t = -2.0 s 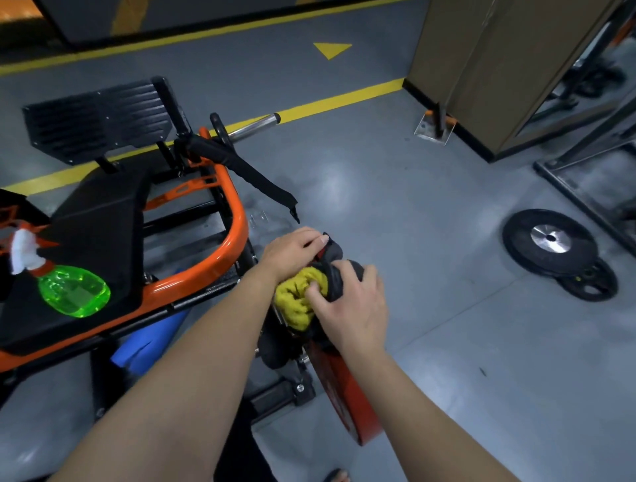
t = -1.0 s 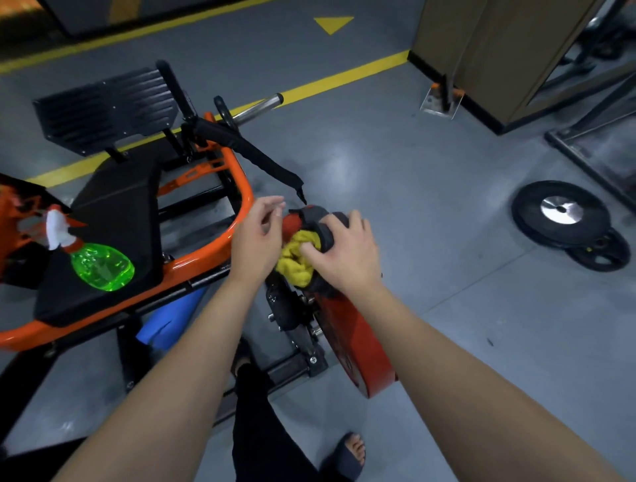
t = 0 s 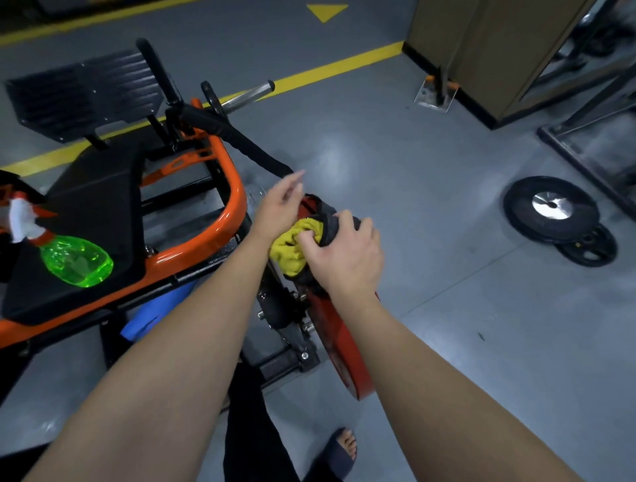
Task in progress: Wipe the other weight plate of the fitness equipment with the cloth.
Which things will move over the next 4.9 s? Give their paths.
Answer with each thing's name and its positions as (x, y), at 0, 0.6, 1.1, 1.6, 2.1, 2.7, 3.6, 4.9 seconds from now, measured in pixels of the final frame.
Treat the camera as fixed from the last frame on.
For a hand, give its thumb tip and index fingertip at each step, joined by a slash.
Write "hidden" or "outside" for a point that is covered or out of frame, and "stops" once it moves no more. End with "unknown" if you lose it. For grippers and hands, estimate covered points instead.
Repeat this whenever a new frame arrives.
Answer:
yellow and dark grey cloth: (303, 244) (311, 254) (343, 297) (311, 236) (360, 331) (325, 266) (342, 292) (335, 274)
red weight plate: (330, 313) (328, 315) (326, 297) (329, 309) (330, 301) (328, 302) (327, 297) (328, 314)
left hand: (297, 186)/(303, 178) (259, 210)/(266, 200) (345, 230)/(339, 216) (277, 246)/(291, 237) (358, 250)/(350, 230) (339, 215)/(331, 203) (347, 222)/(351, 213) (325, 211)/(328, 196)
right hand: (308, 231)/(335, 223) (316, 249)/(338, 234) (345, 289)/(368, 272) (315, 226)/(341, 221) (362, 327)/(385, 293) (330, 255)/(354, 243) (347, 289)/(370, 262) (337, 267)/(360, 249)

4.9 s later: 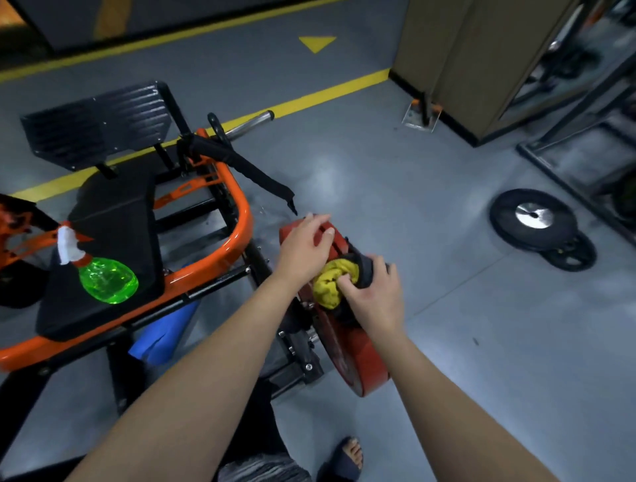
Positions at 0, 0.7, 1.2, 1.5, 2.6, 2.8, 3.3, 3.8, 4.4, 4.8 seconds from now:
yellow and dark grey cloth: (341, 281) (329, 264) (289, 223) (316, 255) (286, 218) (300, 232) (364, 294) (320, 231) (317, 246) (348, 281)
red weight plate: (336, 316) (331, 305) (319, 296) (336, 309) (323, 294) (332, 303) (334, 298) (327, 290) (336, 301) (334, 294)
left hand: (330, 229)/(332, 216) (336, 229)/(337, 233) (259, 222)/(272, 207) (292, 217)/(297, 202) (260, 244)/(254, 222) (268, 219)/(264, 202) (362, 249)/(355, 259) (277, 186)/(299, 194) (296, 207)/(290, 195) (346, 228)/(353, 252)
right hand: (343, 275)/(361, 260) (336, 254)/(356, 249) (288, 210)/(309, 207) (320, 249)/(338, 235) (289, 205)/(308, 204) (301, 225)/(319, 216) (373, 292)/(383, 283) (325, 220)/(346, 221) (319, 244)/(335, 229) (356, 279)/(369, 266)

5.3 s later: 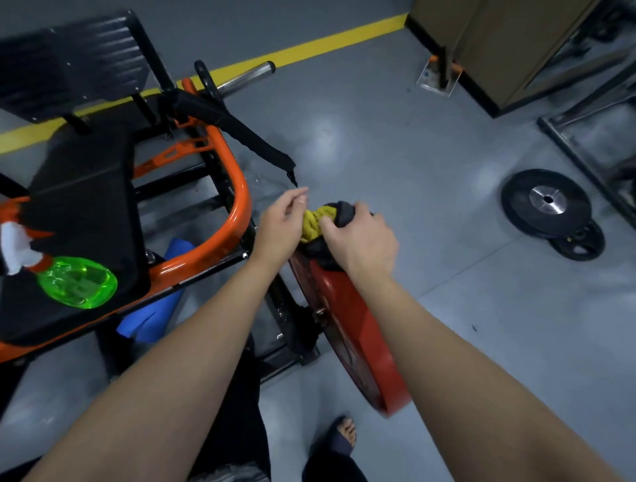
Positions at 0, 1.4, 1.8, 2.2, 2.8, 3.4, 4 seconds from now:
yellow and dark grey cloth: (324, 228) (331, 228) (303, 220) (381, 310) (340, 243) (331, 241) (385, 311)
red weight plate: (348, 313) (345, 311) (341, 313) (357, 326) (349, 315) (355, 324) (353, 327)
left hand: (303, 197)/(311, 192) (307, 184)/(317, 180) (266, 208)/(264, 196) (372, 250)/(373, 242) (334, 199)/(337, 215) (301, 211)/(301, 199) (347, 259)/(345, 235)
right hand: (328, 216)/(352, 220) (342, 216)/(365, 218) (310, 209)/(330, 207) (389, 311)/(405, 305) (352, 233)/(373, 234) (338, 237)/(356, 229) (396, 310)/(409, 308)

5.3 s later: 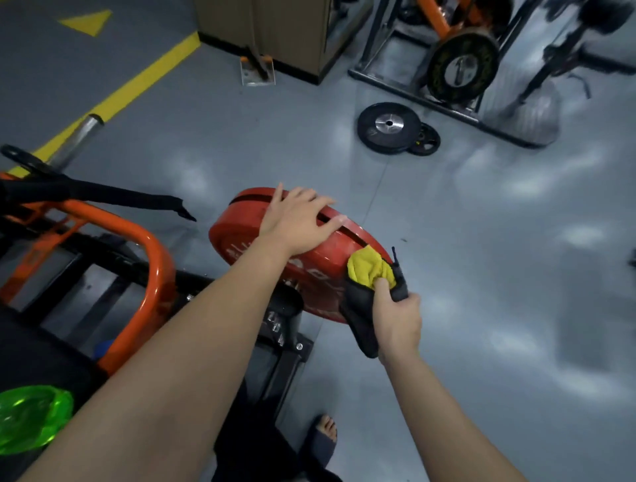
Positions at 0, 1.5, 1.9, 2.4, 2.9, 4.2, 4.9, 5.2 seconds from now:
yellow and dark grey cloth: (370, 283) (300, 264) (363, 298) (360, 308) (337, 270) (344, 298) (326, 301) (362, 312)
left hand: (342, 217)/(332, 202) (292, 195)/(287, 202) (285, 192)/(285, 200) (317, 193)/(319, 182) (350, 222)/(334, 226) (321, 208)/(316, 208) (276, 194)/(280, 198) (266, 189)/(267, 186)
right hand: (382, 282)/(390, 298) (302, 263)/(318, 268) (363, 292)/(374, 293) (367, 308)/(372, 311) (331, 278)/(343, 280) (337, 297)/(345, 292) (323, 314)/(327, 299) (353, 315)/(360, 306)

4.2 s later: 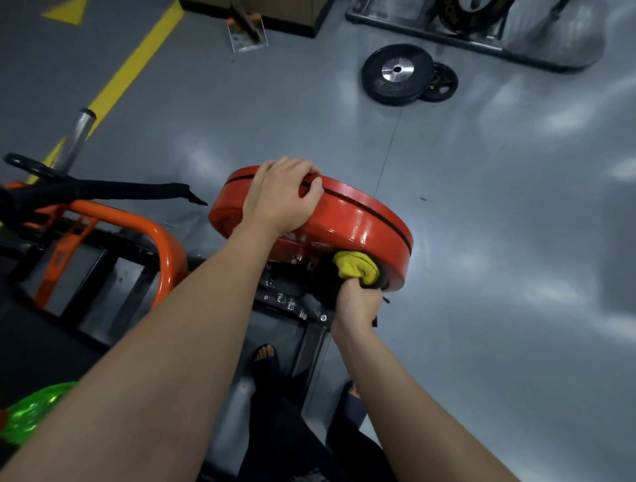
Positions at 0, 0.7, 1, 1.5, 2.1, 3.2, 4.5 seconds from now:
yellow and dark grey cloth: (354, 271) (335, 276) (375, 284) (336, 261) (342, 269) (357, 279) (322, 255)
left hand: (315, 177)/(312, 178) (266, 168)/(272, 172) (255, 164)/(257, 160) (332, 181)/(324, 179) (286, 167)/(285, 174) (321, 174)/(318, 174) (311, 162)/(304, 173)
right hand: (345, 271)/(354, 265) (333, 290)/(336, 275) (365, 289)/(373, 278) (328, 270)/(335, 262) (342, 274)/(350, 267) (358, 282)/(366, 272) (325, 260)/(326, 256)

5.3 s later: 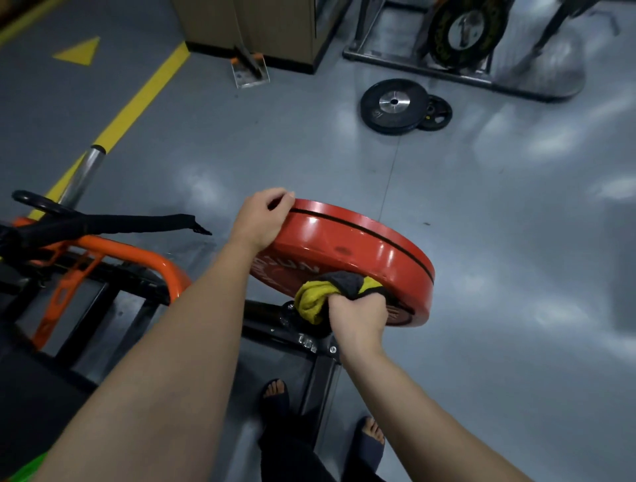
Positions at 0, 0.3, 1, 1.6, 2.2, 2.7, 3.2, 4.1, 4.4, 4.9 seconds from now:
yellow and dark grey cloth: (332, 294) (366, 305) (355, 295) (401, 321) (336, 290) (370, 305) (393, 319) (357, 298) (363, 308) (336, 290)
left hand: (291, 194)/(288, 211) (265, 191)/(263, 191) (346, 213)/(342, 211) (318, 205)/(318, 204) (328, 194)/(325, 183) (377, 217)/(362, 221) (370, 213)/(356, 215) (360, 205)/(353, 199) (352, 204)/(341, 212) (337, 197)/(327, 210)
right hand: (333, 301)/(333, 302) (370, 306)/(376, 300) (351, 289)/(358, 291) (404, 322)/(417, 313) (340, 292)/(346, 292) (363, 300)/(365, 300) (390, 316)/(394, 317) (349, 292)/(354, 291) (369, 311)/(377, 302) (338, 293)/(344, 288)

